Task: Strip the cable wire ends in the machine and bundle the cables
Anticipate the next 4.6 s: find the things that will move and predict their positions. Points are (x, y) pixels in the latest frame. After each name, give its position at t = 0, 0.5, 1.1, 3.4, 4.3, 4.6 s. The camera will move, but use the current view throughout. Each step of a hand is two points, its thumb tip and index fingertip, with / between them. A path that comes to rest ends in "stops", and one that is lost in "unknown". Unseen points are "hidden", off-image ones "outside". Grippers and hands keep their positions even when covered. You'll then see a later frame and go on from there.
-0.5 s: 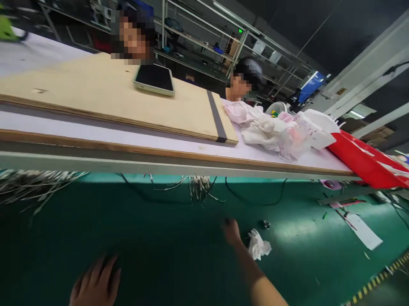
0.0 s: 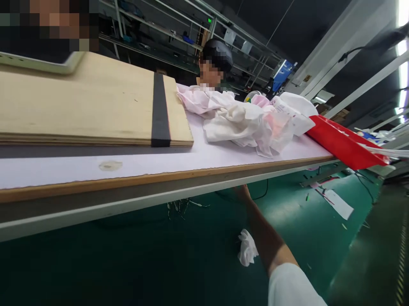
bundle of white cables: hidden (105, 252) (97, 250) (175, 305) outside outside
right hand: (234, 185)/(236, 182) (199, 246)/(199, 234) (45, 285)/(106, 241) outside outside outside

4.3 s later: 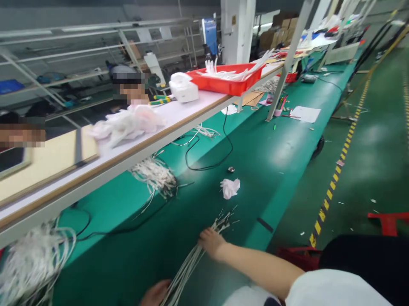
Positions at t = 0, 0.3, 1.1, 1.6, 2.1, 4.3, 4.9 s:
bundle of white cables: (190, 263) (181, 282) (185, 278) (191, 281) (192, 281) hidden hidden
bundle of white cables: (202, 132) (202, 132) (202, 132) (202, 132) (202, 132) (202, 132) (234, 142)
right hand: (201, 248)/(200, 244) (204, 253)/(202, 246) (209, 255)/(204, 246) (226, 251)/(215, 235) (220, 257)/(210, 244) (238, 151)/(238, 147) (242, 150)/(242, 147)

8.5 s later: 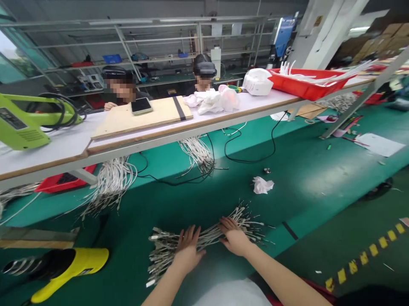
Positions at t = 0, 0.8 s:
bundle of white cables: (206, 237) (209, 258)
bundle of white cables: (208, 233) (215, 253)
left hand: (199, 252)/(197, 232) (215, 265)/(211, 263)
right hand: (221, 240)/(216, 226) (223, 246)/(219, 253)

